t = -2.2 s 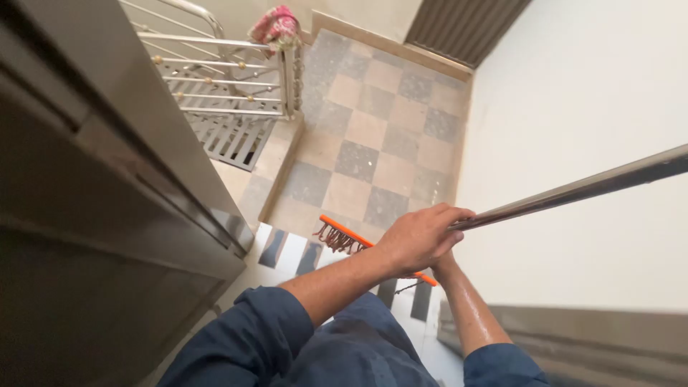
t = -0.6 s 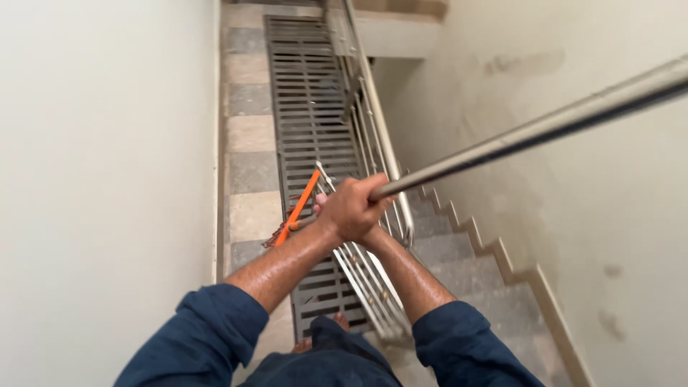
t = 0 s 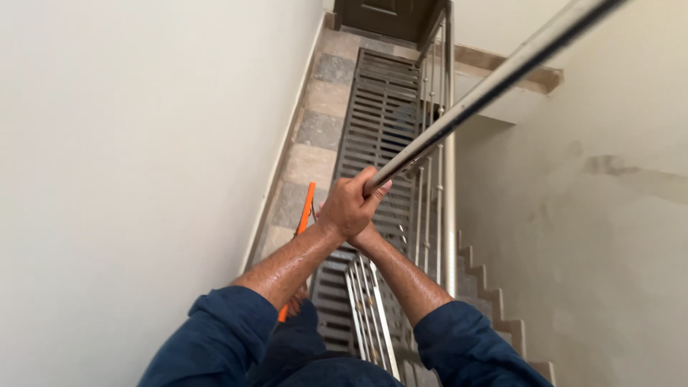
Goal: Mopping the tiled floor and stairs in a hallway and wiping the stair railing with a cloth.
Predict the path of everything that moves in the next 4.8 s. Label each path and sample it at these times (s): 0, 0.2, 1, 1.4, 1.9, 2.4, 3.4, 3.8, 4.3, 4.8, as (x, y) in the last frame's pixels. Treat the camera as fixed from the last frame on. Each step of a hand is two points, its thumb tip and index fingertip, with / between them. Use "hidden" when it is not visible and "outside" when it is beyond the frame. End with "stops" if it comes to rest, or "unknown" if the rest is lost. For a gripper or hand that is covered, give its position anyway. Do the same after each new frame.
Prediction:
orange string mop with steel handle: (303, 224) (298, 170) outside outside outside outside outside outside outside outside
left hand: (388, 184)/(371, 192) (378, 123)/(365, 126) outside outside outside outside outside outside outside outside
right hand: (322, 209)/(322, 206) (320, 158)/(323, 158) outside outside outside outside outside outside outside (348, 34)/(343, 37)

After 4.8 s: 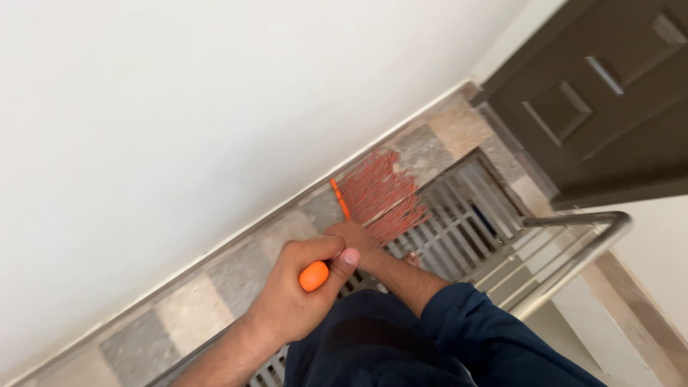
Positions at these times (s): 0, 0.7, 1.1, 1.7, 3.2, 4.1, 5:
orange string mop with steel handle: (363, 202) (401, 219) (560, 157) (507, 205) (522, 231) (81, 379) (257, 238)
left hand: (355, 255)/(336, 275) (559, 203)/(514, 218) outside/(670, 185) (501, 251)/(486, 258) (546, 339)/(517, 336) outside (287, 271)/(278, 257)
right hand: (327, 244)/(324, 236) (484, 180)/(455, 195) (572, 175)/(560, 172) (440, 235)/(443, 233) (471, 246)/(475, 250) (131, 372)/(136, 353) (322, 219)/(317, 202)

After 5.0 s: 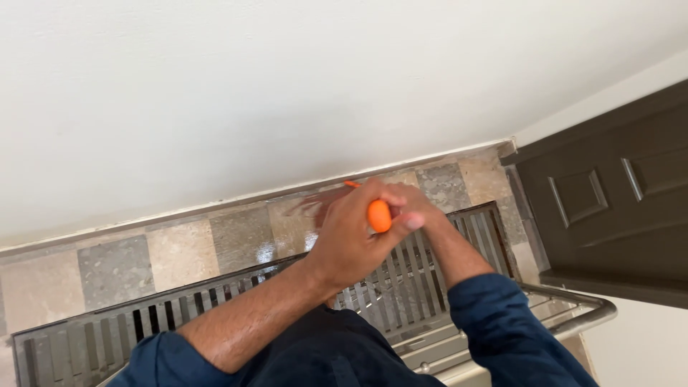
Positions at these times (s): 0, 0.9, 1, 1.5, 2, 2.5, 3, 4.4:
orange string mop with steel handle: (335, 198) (190, 184) (141, 189) (118, 207) (233, 202) (137, 215) outside outside
left hand: (417, 225)/(397, 213) (12, 348)/outside outside (140, 302)/(120, 315) (271, 318)/(259, 307) outside outside outside
right hand: (376, 206)/(374, 190) (195, 236)/(195, 227) (159, 237)/(159, 230) (179, 242)/(192, 247) (295, 225)/(309, 239) (213, 237)/(219, 234) (69, 265)/(83, 260) outside

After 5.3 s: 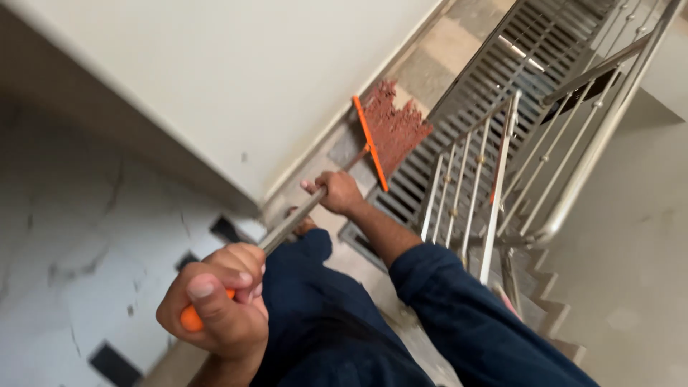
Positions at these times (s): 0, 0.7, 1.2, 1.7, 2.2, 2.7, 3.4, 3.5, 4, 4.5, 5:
orange string mop with steel handle: (380, 140) (251, 331) (274, 373) (428, 106) (398, 162) outside outside outside outside (348, 349) outside
right hand: (303, 187)/(328, 197) (233, 329)/(236, 319) (272, 257)/(267, 235) (405, 139)/(407, 137) (374, 217)/(372, 213) outside outside outside outside (347, 346)/(358, 342) outside

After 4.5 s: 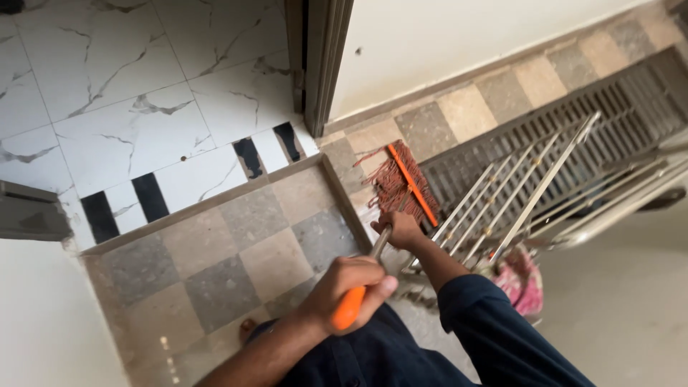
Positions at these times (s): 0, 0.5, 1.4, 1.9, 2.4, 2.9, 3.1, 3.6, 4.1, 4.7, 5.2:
orange string mop with steel handle: (404, 186) (264, 266) (287, 232) (348, 178) (326, 170) (266, 139) (262, 143) (274, 128) (272, 120) (276, 129) (282, 144)
steel barred gate: (505, 204) (505, 204) (503, 205) (503, 214) (433, 183) (383, 172) (382, 181) (377, 178) (371, 159) (373, 164) (381, 181)
left hand: (395, 285)/(366, 297) outside (313, 135)/(298, 156) (358, 109)/(346, 125) (378, 92)/(372, 95) (371, 83)/(368, 80) (369, 90)/(373, 80) (369, 80)/(369, 83) (365, 84)/(369, 65) (361, 87)/(364, 75) (368, 112)/(368, 104)
right hand: (374, 228)/(382, 232) (241, 297)/(246, 294) (473, 213)/(480, 211) (499, 222)/(503, 231) (455, 206)/(460, 215) (416, 166)/(416, 175) (412, 166)/(411, 179) (376, 103)/(370, 108) (374, 85)/(373, 82) (372, 89)/(371, 88) (421, 148)/(435, 137)

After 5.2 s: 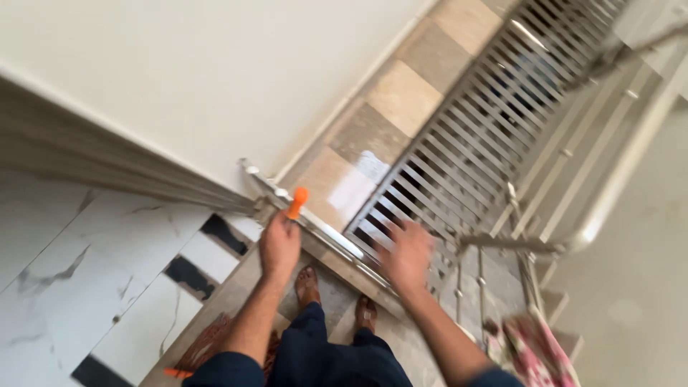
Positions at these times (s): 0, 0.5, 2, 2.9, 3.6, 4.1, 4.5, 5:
orange string mop with steel handle: (204, 353) (299, 375) (320, 376) (232, 327) (220, 307) (266, 308) (281, 321) (257, 341)
steel barred gate: (344, 247) (344, 247) (344, 247) (344, 247) (349, 234) (365, 241) (359, 245) (365, 255)
pink floral cloth: (532, 349) (537, 353) (573, 336) (416, 280) (444, 303) (458, 315) (524, 302) (445, 244)
left hand: (293, 225)/(289, 213) (317, 240)/(318, 235) (356, 249)/(347, 252) (311, 234)/(296, 210) (304, 217)/(276, 197) (393, 253)/(396, 222) (384, 251)/(387, 234) (371, 245)/(371, 234)
right hand: (377, 245)/(387, 223) (547, 358)/(554, 367) (608, 320)/(632, 323) (357, 221)/(357, 219) (306, 173)/(293, 151) (471, 339)/(477, 343) (583, 296)/(558, 285) (465, 241)/(469, 235)

